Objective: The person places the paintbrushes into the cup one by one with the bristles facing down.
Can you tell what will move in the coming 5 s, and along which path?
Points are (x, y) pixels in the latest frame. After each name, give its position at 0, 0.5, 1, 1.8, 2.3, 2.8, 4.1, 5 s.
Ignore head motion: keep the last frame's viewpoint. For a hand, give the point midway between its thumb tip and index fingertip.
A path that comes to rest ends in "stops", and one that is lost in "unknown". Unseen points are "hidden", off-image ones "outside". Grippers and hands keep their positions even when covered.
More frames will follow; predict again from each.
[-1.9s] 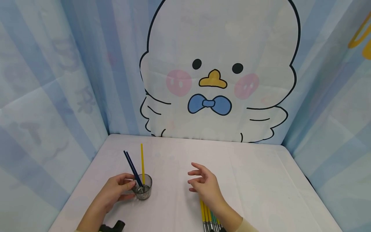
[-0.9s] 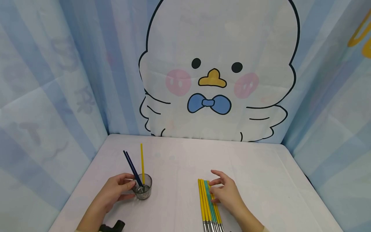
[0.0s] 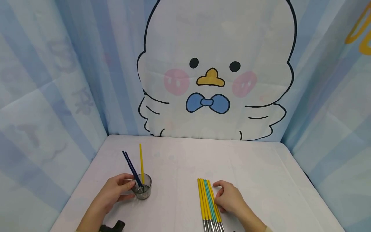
thin yellow paintbrush: (217, 208) (217, 206) (218, 206) (208, 194) (191, 182) (174, 171) (151, 165) (141, 168)
right hand: (215, 192) (216, 191) (215, 190) (206, 178) (191, 168) (177, 158) (154, 153) (155, 157)

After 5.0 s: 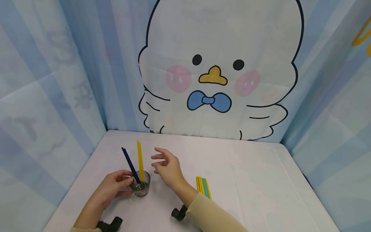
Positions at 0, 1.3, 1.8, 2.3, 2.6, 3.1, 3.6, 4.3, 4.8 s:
yellow paintbrush: (209, 192) (209, 192) (209, 192) (209, 192) (209, 192) (209, 192) (209, 192) (216, 208) (219, 206)
right hand: (155, 155) (179, 164) (191, 165) (202, 167) (208, 168) (214, 176) (215, 183) (212, 190) (213, 190)

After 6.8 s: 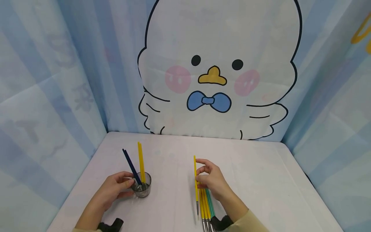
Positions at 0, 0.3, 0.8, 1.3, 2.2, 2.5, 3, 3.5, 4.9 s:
yellow paintbrush: (196, 188) (185, 180) (174, 171) (161, 162) (150, 164) (145, 165) stops
right hand: (196, 167) (186, 161) (179, 153) (166, 147) (153, 150) (151, 154) (161, 158) (169, 162) (198, 170)

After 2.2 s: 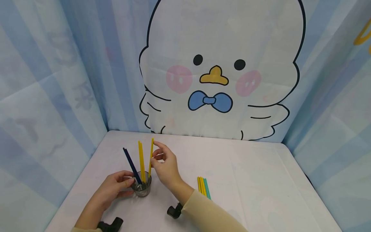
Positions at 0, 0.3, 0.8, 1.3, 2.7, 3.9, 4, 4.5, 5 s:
thin teal paintbrush: (208, 190) (208, 190) (208, 190) (208, 190) (208, 190) (208, 190) (208, 190) (208, 190) (214, 205)
right hand: (153, 150) (152, 154) (162, 158) (169, 162) (199, 170) (211, 185) (211, 186) stops

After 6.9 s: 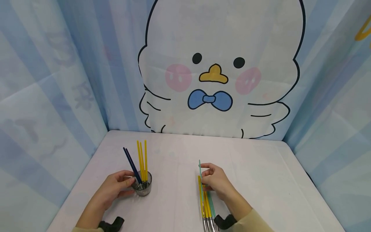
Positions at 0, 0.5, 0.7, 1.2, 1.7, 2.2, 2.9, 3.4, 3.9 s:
thin teal paintbrush: (202, 190) (188, 178) (180, 172) (167, 165) (159, 164) (154, 165) (149, 167) stops
right hand: (200, 172) (192, 161) (185, 158) (173, 152) (165, 150) (157, 154) (158, 157) (164, 159) (172, 161)

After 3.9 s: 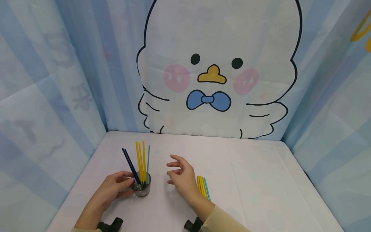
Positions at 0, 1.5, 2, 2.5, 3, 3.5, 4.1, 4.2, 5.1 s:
teal paintbrush: (207, 190) (207, 190) (207, 190) (207, 190) (207, 190) (209, 203) (210, 201) (211, 201) (211, 198)
right hand: (171, 162) (199, 173) (206, 178) (211, 182) (211, 189) stops

